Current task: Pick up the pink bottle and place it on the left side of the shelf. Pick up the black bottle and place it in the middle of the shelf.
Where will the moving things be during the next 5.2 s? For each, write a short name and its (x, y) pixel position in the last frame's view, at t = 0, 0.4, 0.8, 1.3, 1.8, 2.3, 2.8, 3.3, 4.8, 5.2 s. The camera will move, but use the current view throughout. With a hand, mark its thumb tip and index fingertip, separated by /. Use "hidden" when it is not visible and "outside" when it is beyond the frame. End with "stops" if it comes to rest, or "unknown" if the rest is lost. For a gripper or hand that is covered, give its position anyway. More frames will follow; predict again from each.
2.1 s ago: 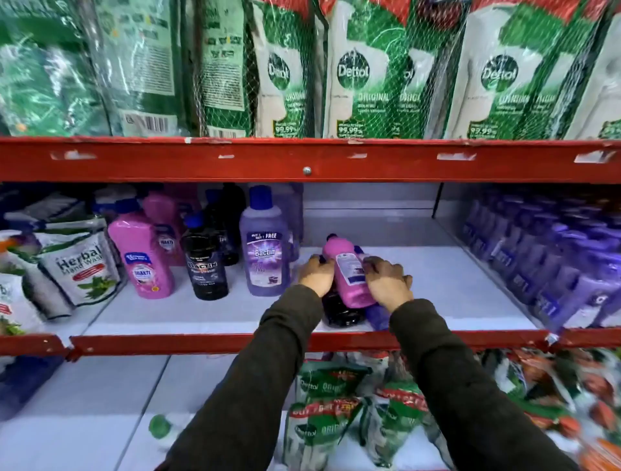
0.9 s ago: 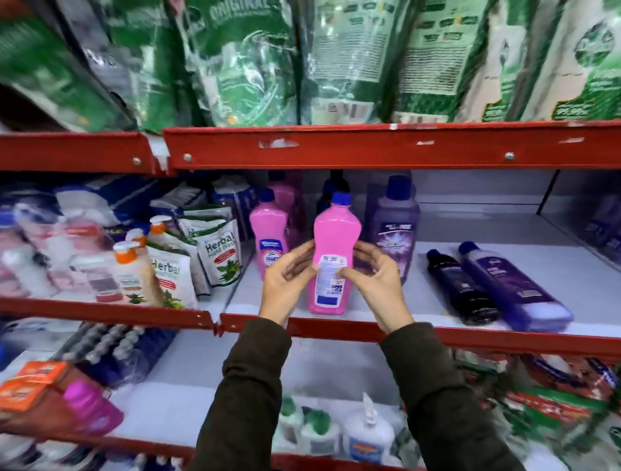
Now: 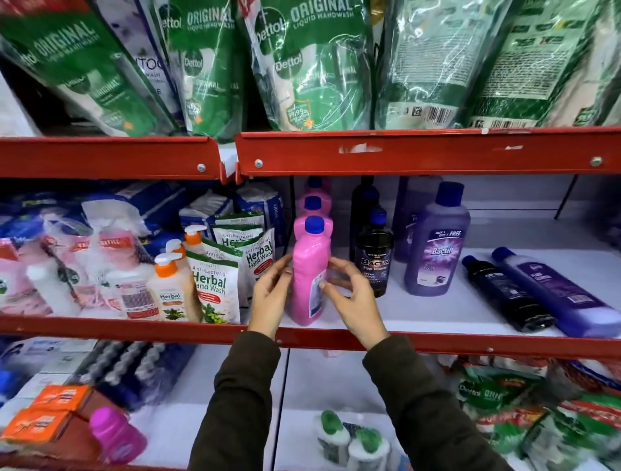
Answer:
black bottle with blue cap: (506, 294) (506, 294) (506, 294) (506, 294) (506, 294) (499, 292) (528, 280) (453, 271) (378, 279) (376, 278)
left hand: (291, 271)/(293, 256) (298, 281)/(296, 266) (286, 280)/(290, 269) (294, 284)/(286, 273) (472, 285)/(464, 280) (502, 279)/(469, 292) (527, 280)/(509, 267) (444, 277)/(431, 254) (364, 283)/(360, 267) (355, 287)/(358, 270)
right hand: (322, 283)/(325, 259) (318, 292)/(321, 274) (318, 291)/(323, 265) (368, 289)/(368, 269) (528, 286)/(514, 270) (520, 292)/(514, 286) (542, 287)/(532, 275) (466, 281)/(471, 259) (389, 297)/(392, 275) (392, 294)/(394, 273)

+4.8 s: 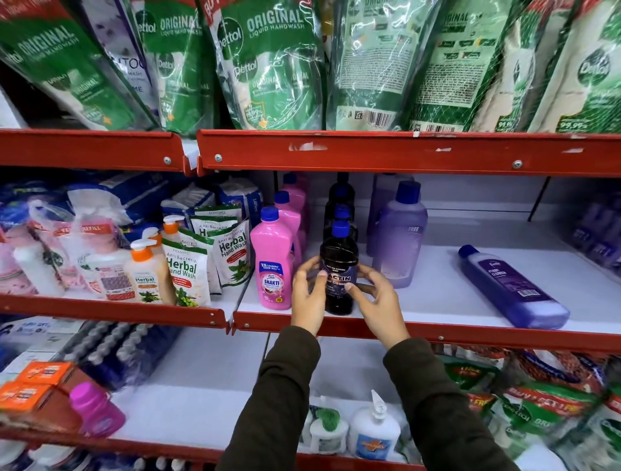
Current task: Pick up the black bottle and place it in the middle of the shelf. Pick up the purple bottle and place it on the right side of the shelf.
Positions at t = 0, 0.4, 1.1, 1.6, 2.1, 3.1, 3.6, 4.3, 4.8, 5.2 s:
purple bottle with blue cap: (512, 287) (512, 287) (512, 287) (504, 289) (511, 258) (412, 257) (415, 261) stops
left hand: (325, 273)/(321, 257) (316, 275)/(320, 261) (423, 282)/(419, 263) (493, 276)/(473, 285) (501, 259)/(487, 243) (383, 262)/(388, 250) (397, 268)/(405, 261) (390, 264)/(394, 255) (389, 263)/(387, 251) (381, 270)/(386, 257)
right hand: (347, 286)/(352, 266) (350, 283)/(355, 264) (476, 282)/(469, 266) (520, 271)/(516, 288) (525, 260)/(524, 254) (428, 270)/(439, 245) (437, 268)/(432, 259) (439, 279)/(443, 264) (432, 278)/(433, 264) (454, 279)/(436, 266)

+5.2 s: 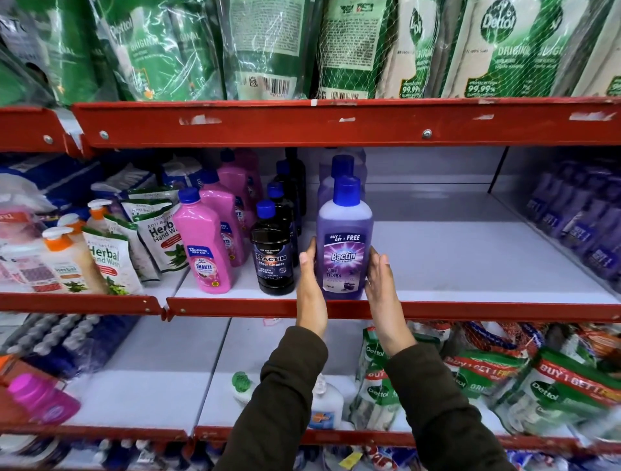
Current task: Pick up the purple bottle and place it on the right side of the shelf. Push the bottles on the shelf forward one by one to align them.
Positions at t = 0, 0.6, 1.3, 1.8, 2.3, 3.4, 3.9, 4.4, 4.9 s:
black bottle with blue cap: (272, 250) (272, 250) (270, 256) (265, 259) (265, 259) (265, 259) (262, 259) stops
left hand: (305, 251)/(318, 237) (262, 277)/(262, 250) (234, 256)/(253, 239) (210, 268)/(230, 244) (156, 246)/(187, 233) (151, 257)/(181, 241) (222, 266)/(242, 248) (233, 260)/(248, 243) (290, 267)/(298, 242)
right hand: (378, 257)/(360, 245) (350, 292)/(341, 271) (282, 269)/(291, 247) (282, 283)/(284, 261) (217, 254)/(210, 241) (199, 264)/(209, 248) (287, 269)/(296, 252) (280, 271)/(291, 255) (374, 267)/(376, 249)

